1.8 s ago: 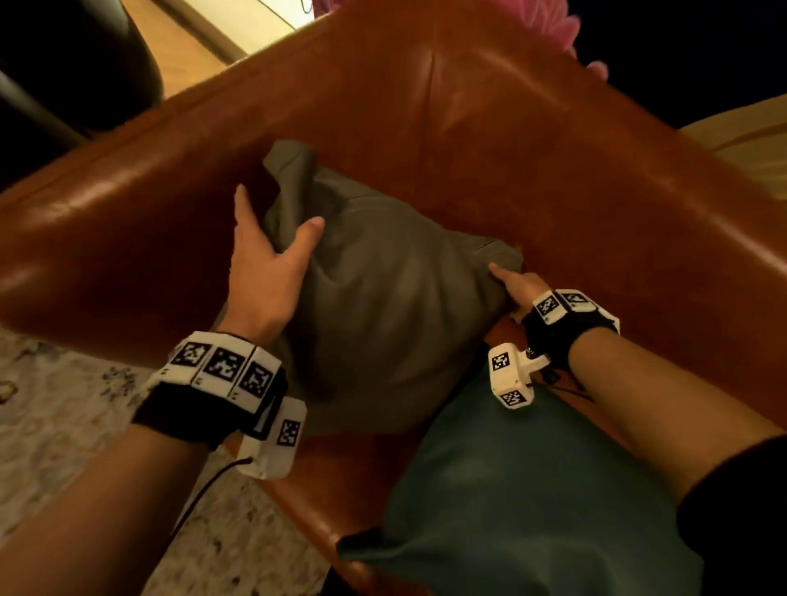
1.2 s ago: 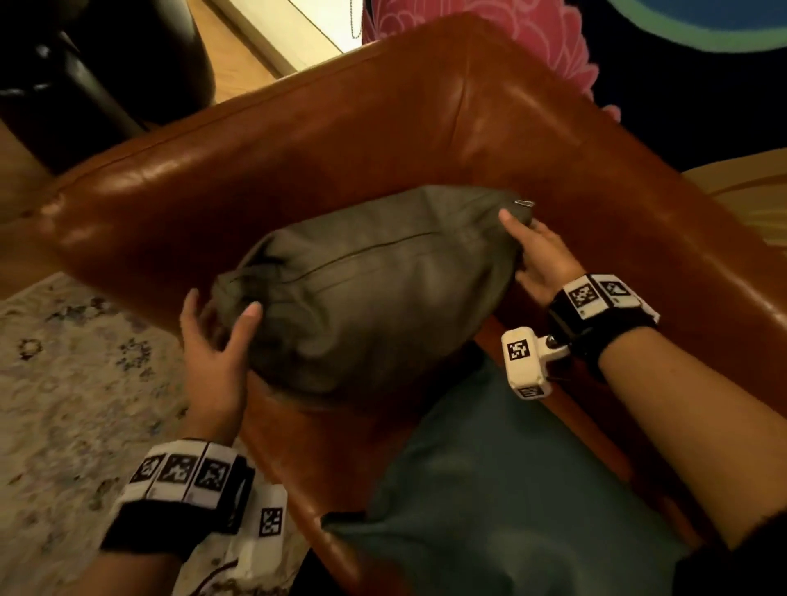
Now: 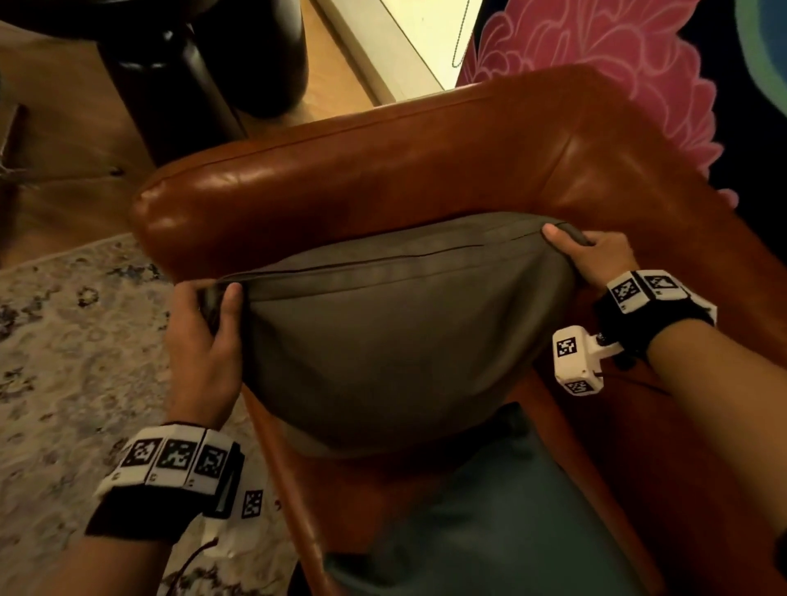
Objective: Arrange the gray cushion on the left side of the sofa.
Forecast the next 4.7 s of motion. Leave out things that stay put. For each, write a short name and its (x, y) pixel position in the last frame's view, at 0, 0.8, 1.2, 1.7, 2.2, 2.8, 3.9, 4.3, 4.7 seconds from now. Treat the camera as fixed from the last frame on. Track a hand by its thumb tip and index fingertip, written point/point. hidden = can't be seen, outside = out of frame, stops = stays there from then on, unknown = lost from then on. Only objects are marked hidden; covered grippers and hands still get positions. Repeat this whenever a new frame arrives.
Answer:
gray cushion: (400, 329) (397, 324) (401, 334) (407, 345) (407, 357) (404, 356) (388, 354) (393, 344) (400, 350)
left hand: (235, 286)/(234, 287) (196, 303)/(222, 305) (225, 270)/(228, 307) (283, 314)/(251, 303) (232, 309)/(249, 312) (244, 304)/(250, 306) (231, 307)/(237, 304) (230, 298)/(238, 295) (260, 290)/(262, 294)
right hand: (547, 222)/(552, 238) (567, 211)/(564, 234) (548, 219)/(557, 242) (530, 265)/(537, 258) (558, 241)/(562, 250) (541, 245)/(538, 251) (511, 220)/(504, 234) (533, 226)/(522, 226) (514, 234)/(509, 251)

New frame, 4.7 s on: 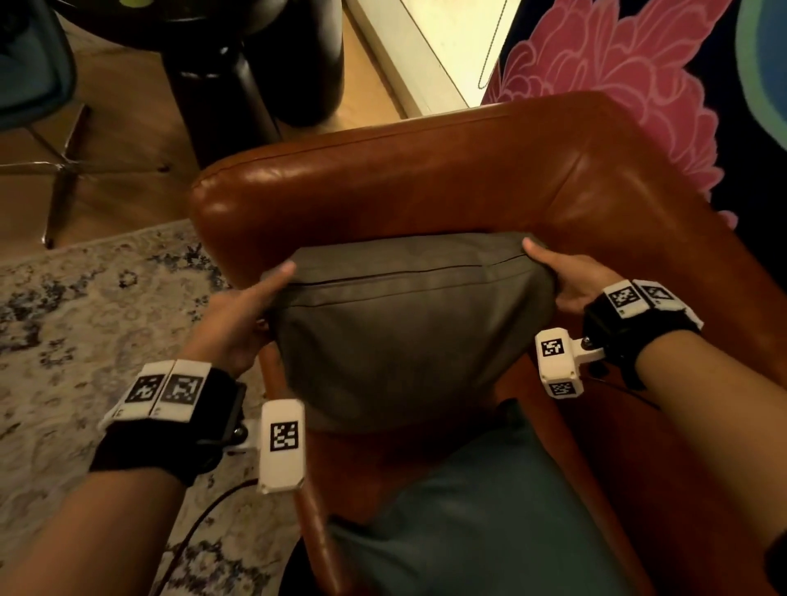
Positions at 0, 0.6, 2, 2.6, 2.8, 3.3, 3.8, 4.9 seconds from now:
gray cushion: (409, 329) (405, 330) (410, 321) (409, 323) (396, 323) (407, 337) (394, 322) (398, 341)
left hand: (295, 267)/(295, 272) (272, 271)/(277, 274) (396, 302)/(376, 265) (424, 366)/(414, 318) (386, 333)/(366, 275) (368, 325)/(341, 281) (360, 352)/(353, 304) (289, 276)/(278, 321)
right hand: (520, 237)/(516, 254) (521, 226)/(516, 246) (395, 272)/(390, 243) (423, 311)/(426, 274) (467, 285)/(472, 251) (467, 297)/(486, 253) (466, 276)/(468, 239) (517, 217)/(530, 240)

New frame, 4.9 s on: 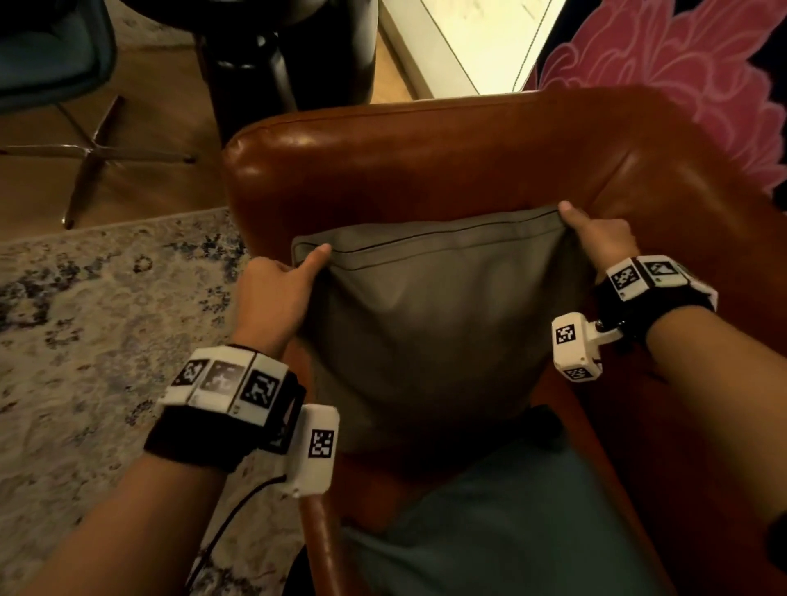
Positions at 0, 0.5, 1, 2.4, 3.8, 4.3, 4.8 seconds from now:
left hand: (325, 240)/(308, 289) (286, 247)/(290, 257) (312, 246)/(302, 257) (298, 312)/(309, 324) (446, 327)/(442, 279) (402, 302)/(364, 249) (396, 304)/(353, 251)
right hand: (568, 201)/(576, 230) (598, 193)/(566, 207) (551, 200)/(546, 226) (569, 268)/(558, 276) (434, 319)/(423, 277) (548, 246)/(561, 213) (494, 242)/(496, 207)

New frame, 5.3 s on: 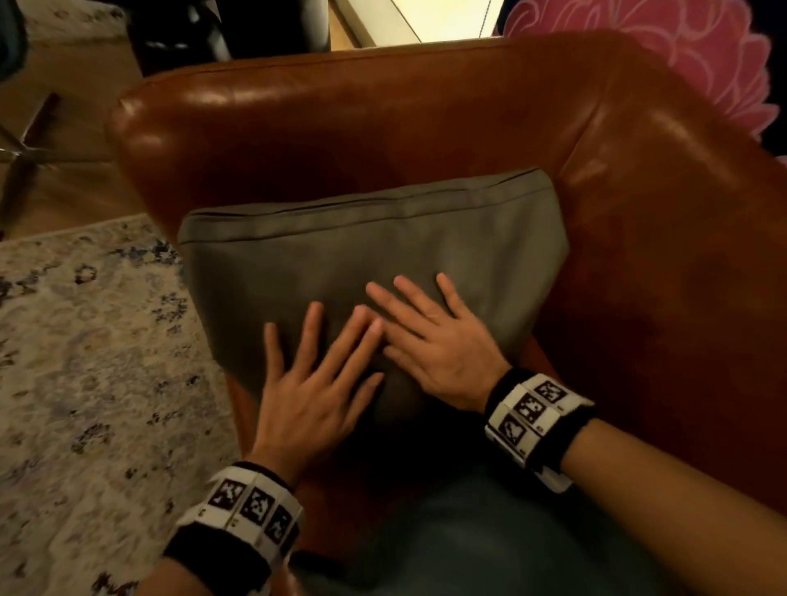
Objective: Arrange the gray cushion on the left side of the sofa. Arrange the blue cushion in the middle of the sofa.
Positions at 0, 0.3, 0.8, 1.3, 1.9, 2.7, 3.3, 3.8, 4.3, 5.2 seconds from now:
gray cushion: (375, 310) (375, 307) (388, 318) (386, 326) (401, 295) (388, 323) (383, 308) (374, 319) (403, 300) (403, 300)
teal blue cushion: (498, 547) (498, 547) (498, 547) (498, 547) (498, 547) (498, 547) (498, 547) (498, 547) (498, 547) outside
left hand: (372, 368)/(372, 313) (278, 325)/(253, 265) (353, 238)/(329, 205) (215, 204)/(201, 275) (152, 169)/(200, 224) (239, 272)/(233, 262) (215, 212)/(235, 239) (216, 222)/(227, 236) (264, 284)/(263, 273) outside/(421, 515)
right hand: (387, 341)/(366, 298) (501, 255)/(506, 212) (362, 216)/(349, 187) (534, 187)/(536, 221) (621, 128)/(586, 183) (545, 194)/(529, 208) (539, 160)/(525, 174) (520, 187)/(511, 206) (754, 286)/(748, 284) outside

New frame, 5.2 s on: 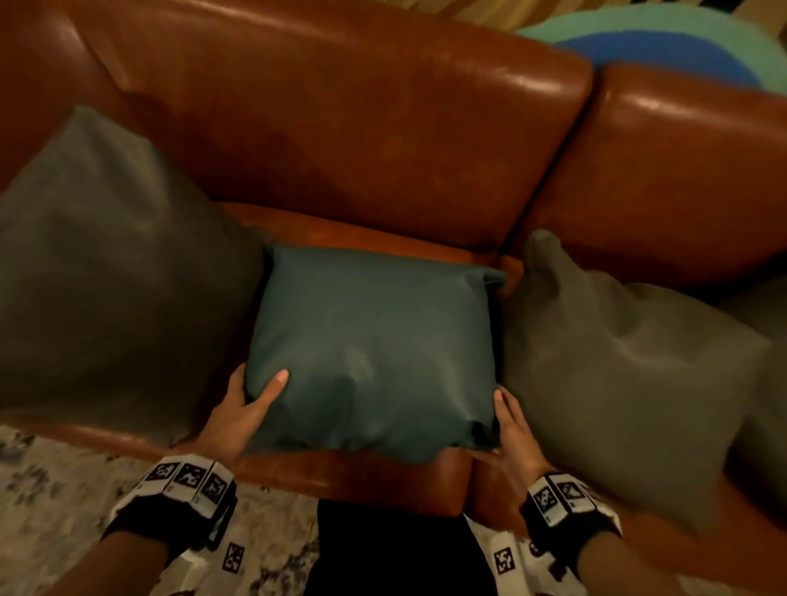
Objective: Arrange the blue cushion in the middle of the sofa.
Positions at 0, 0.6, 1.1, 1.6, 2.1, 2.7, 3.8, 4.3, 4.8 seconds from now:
teal blue cushion: (375, 350) (405, 256) (391, 232) (388, 240) (391, 227) (383, 230) (372, 216) (386, 213) (396, 153)
left hand: (289, 365)/(253, 357) (292, 230)/(253, 199) (308, 148)/(266, 121) (289, 151)/(278, 163) (305, 135)/(279, 124) (296, 137)/(276, 137) (237, 102)/(235, 118) (256, 135)/(235, 143) (348, 46)/outside
right hand: (479, 391)/(478, 386) (519, 261)/(534, 250) (531, 186)/(537, 178) (509, 192)/(510, 175) (499, 189)/(492, 174) (497, 211)/(491, 214) (506, 195)/(509, 165) (506, 142)/(536, 133) (429, 34)/(434, 27)

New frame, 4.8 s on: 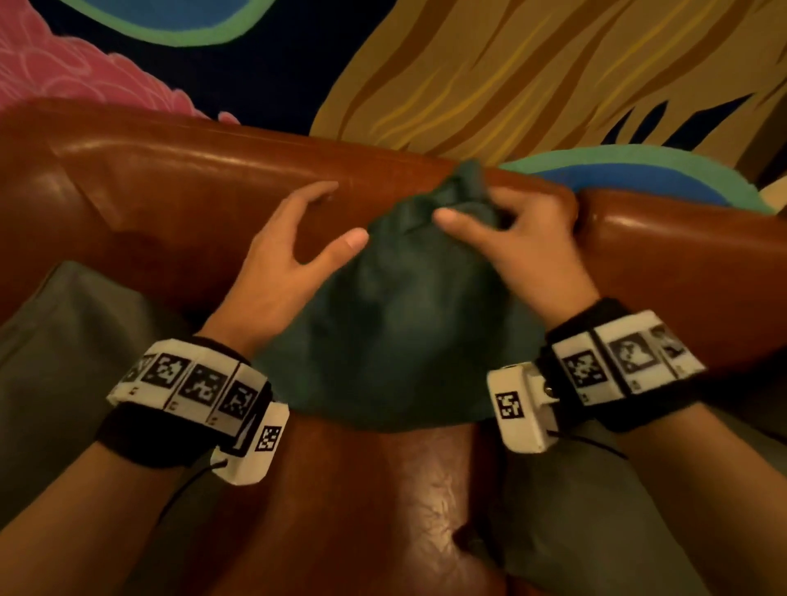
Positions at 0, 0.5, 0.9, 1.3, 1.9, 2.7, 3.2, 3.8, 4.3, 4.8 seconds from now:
teal blue cushion: (412, 320) (374, 325) (386, 326) (405, 328) (391, 329) (432, 344) (421, 317) (407, 350) (423, 362) (428, 361)
left hand: (362, 235)/(340, 183) (283, 253)/(274, 232) (260, 237)/(245, 239) (284, 250)/(275, 269) (258, 243)/(258, 265) (289, 348)/(259, 355) (254, 258)/(265, 249) (274, 302)/(297, 297) (361, 301)/(362, 246) (346, 315)/(345, 290)
right hand: (441, 214)/(443, 202) (500, 302)/(510, 298) (509, 243)/(501, 241) (556, 237)/(567, 236) (444, 274)/(455, 237) (530, 228)/(532, 219) (569, 224)/(550, 226) (536, 325)/(538, 320) (363, 311)/(365, 275) (452, 297)/(467, 282)

